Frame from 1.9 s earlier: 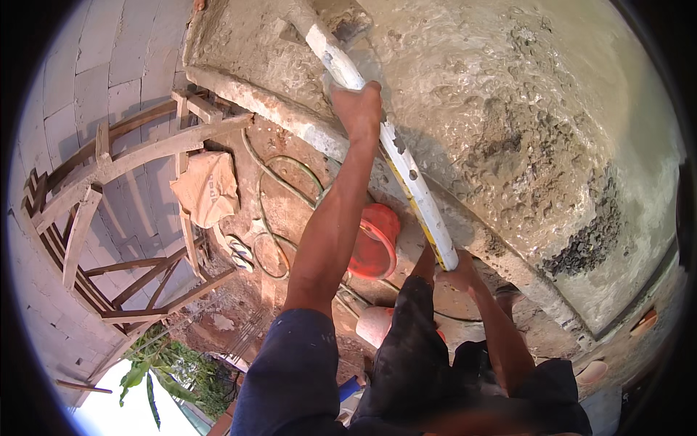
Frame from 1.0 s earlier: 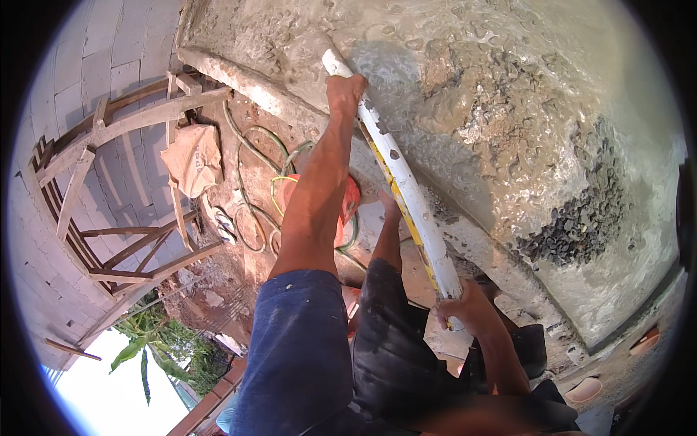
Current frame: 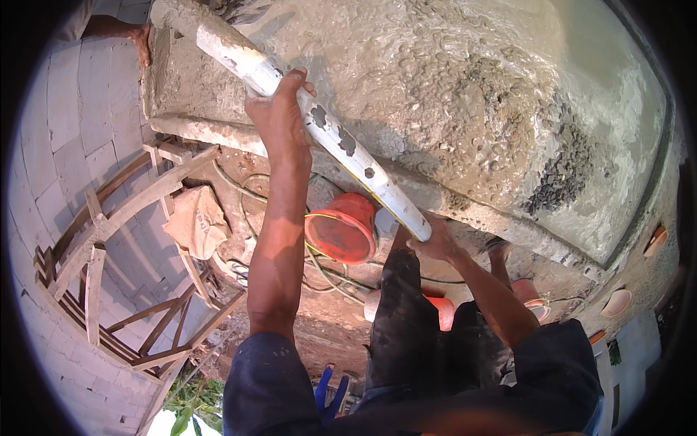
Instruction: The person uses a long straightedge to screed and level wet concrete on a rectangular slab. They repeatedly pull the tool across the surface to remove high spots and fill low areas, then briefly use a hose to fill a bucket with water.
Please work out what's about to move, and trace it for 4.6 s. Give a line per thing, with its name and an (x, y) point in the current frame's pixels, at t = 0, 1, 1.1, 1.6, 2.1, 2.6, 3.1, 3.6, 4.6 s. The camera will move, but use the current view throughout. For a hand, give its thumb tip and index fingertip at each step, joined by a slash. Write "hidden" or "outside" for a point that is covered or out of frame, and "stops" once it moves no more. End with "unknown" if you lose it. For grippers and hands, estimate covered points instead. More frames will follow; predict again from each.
hoe with white and yellow handle: (308, 113) (434, 168) (435, 186) (440, 251) (464, 132) (480, 164) (486, 187) (503, 218) (486, 163)
left hand: (306, 76)/(287, 71) (425, 134)/(403, 128) (427, 155)/(403, 149) (474, 267)/(468, 259) (470, 106)/(461, 107) (474, 265)/(467, 261) (453, 248)/(445, 249) (488, 260)/(475, 254) (368, 317)/(369, 315)
right hand: (411, 245)/(413, 221) (481, 289)/(481, 280) (485, 307)/(485, 296) (503, 339)/(510, 331) (449, 285)/(456, 276) (508, 304)/(506, 302) (416, 345)/(412, 345) (466, 347)/(462, 345) (472, 202)/(504, 178)

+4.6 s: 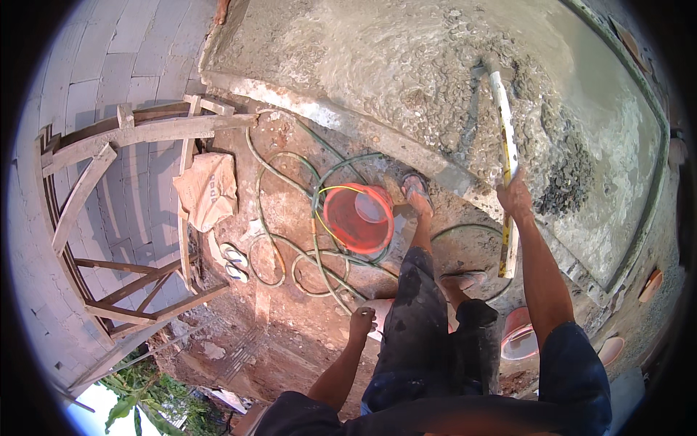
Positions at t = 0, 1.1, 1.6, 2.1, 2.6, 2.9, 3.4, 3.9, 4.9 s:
hoe with white and yellow handle: (509, 153) (489, 130) (493, 130) (506, 156) (533, 51) (434, 98) (345, 165) (424, 38) (354, 142)
red bucket with yellow handle: (358, 218) (354, 230) (281, 276) stops
left hand: (372, 310)/(372, 310) (373, 224)/(373, 220) (375, 252)/(367, 236) (452, 287)/(442, 274) (466, 169)/(460, 154) (335, 183)/(332, 175) (225, 216)/(225, 201) (345, 123)/(340, 113) (242, 244)/(240, 233)
right hand: (496, 184)/(522, 170) (483, 166)/(494, 154) (478, 136)/(494, 129) (491, 152)/(492, 156) (531, 30)/(530, 36) (444, 95)/(443, 100) (334, 137)/(338, 138) (442, 27)/(442, 30) (340, 131)/(342, 134)

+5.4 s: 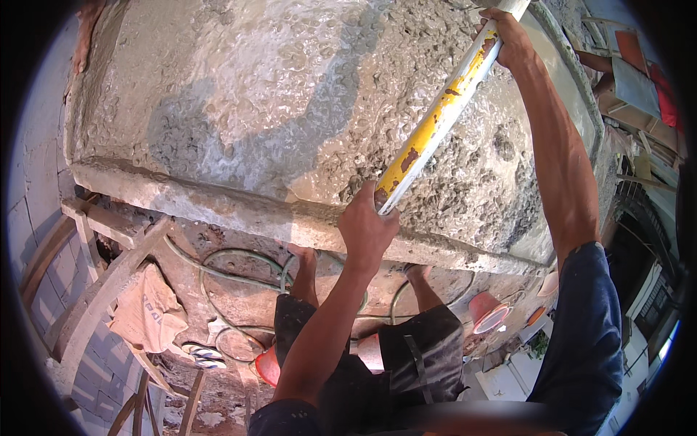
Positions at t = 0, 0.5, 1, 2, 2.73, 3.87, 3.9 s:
hoe with white and yellow handle: (485, 52) (425, 180) (445, 247) (358, 280) (509, 121) (379, 288) (384, 266)
left hand: (393, 206)/(374, 188) (378, 315)/(364, 308) (397, 357)/(388, 353) (230, 361)/(223, 349) (438, 275)/(426, 259) (280, 432)/(269, 424) (302, 432)/(291, 424)
right hand: (485, 12)/(483, 15) (419, 160)/(418, 163) (438, 249)/(437, 249) (352, 264)/(353, 267) (504, 89)/(500, 91) (372, 278)/(370, 279) (371, 254)/(370, 255)

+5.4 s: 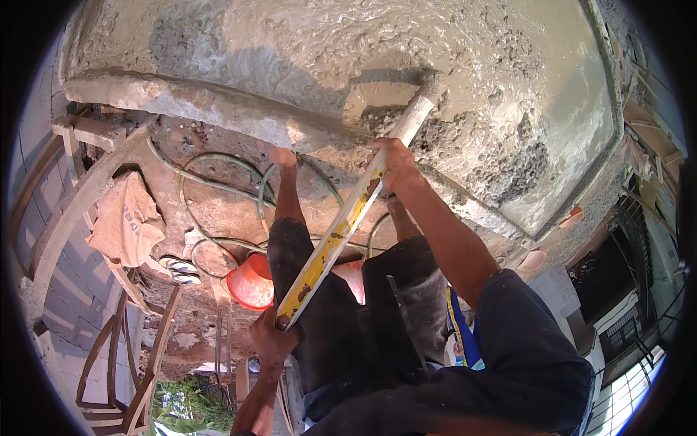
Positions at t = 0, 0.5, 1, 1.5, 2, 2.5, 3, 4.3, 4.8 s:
hoe with white and yellow handle: (381, 163) (493, 117) (386, 196) (341, 205) (477, 95) (340, 188) (348, 153) (312, 188) (430, 161)
left hand: (291, 325)/(281, 317) (410, 230)/(405, 215) (280, 341)/(271, 318) (234, 361)/(226, 345) (373, 215)/(368, 193) (217, 293)/(211, 280) (267, 325)/(260, 307) (111, 203)/(112, 191) (278, 301)/(274, 277)
right hand: (374, 141)/(373, 143) (498, 81)/(498, 86) (403, 153)/(401, 159) (337, 175)/(341, 185) (488, 53)/(485, 58) (348, 158)/(348, 162) (354, 98)/(354, 110) (326, 168)/(320, 168) (438, 121)/(419, 126)

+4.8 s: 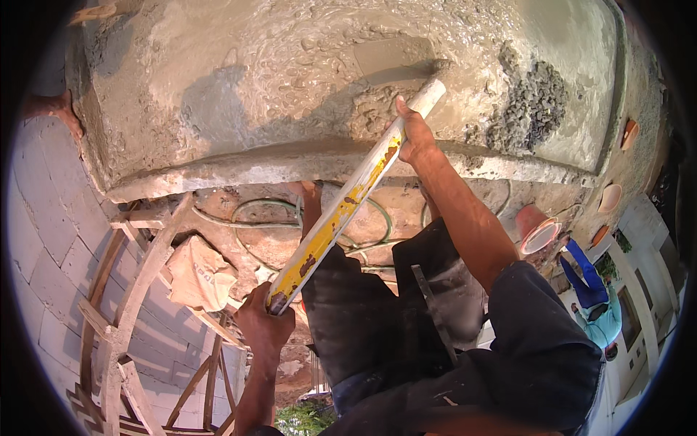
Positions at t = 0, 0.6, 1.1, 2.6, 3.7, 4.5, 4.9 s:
hoe with white and yellow handle: (392, 142) (515, 132) (346, 181) (514, 147) (342, 223) (493, 87) (360, 174)
left hand: (282, 305)/(274, 287) (398, 224)/(393, 203) (226, 282)/(221, 270) (448, 256)/(436, 239) (241, 329)/(232, 324) (417, 205)/(403, 181) (261, 275)/(254, 263)
right hand: (399, 95)/(391, 108) (519, 103)/(519, 109) (341, 163)/(339, 166) (520, 127)/(517, 128) (322, 209)/(324, 212) (493, 57)/(491, 64) (371, 147)/(370, 150)

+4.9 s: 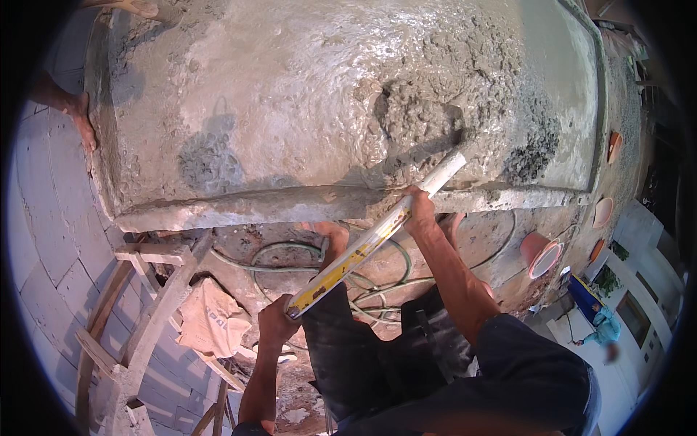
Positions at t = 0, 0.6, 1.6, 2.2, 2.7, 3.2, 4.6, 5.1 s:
hoe with white and yellow handle: (401, 213) (416, 143) (427, 182) (578, 142) (505, 182) (451, 205) (445, 194) (508, 208)
left hand: (303, 316)/(295, 304) (401, 312)/(387, 302) (405, 305)/(393, 298) (515, 224)/(505, 208) (450, 285)/(438, 273) (418, 333)/(407, 322) (371, 319)/(363, 308) (427, 283)/(421, 273)
right hand: (407, 189)/(405, 191) (400, 129)/(403, 135) (432, 198)/(432, 199) (577, 127)/(575, 129) (498, 168)/(496, 171) (472, 220)/(468, 208) (435, 189)/(437, 194) (524, 200)/(522, 200)

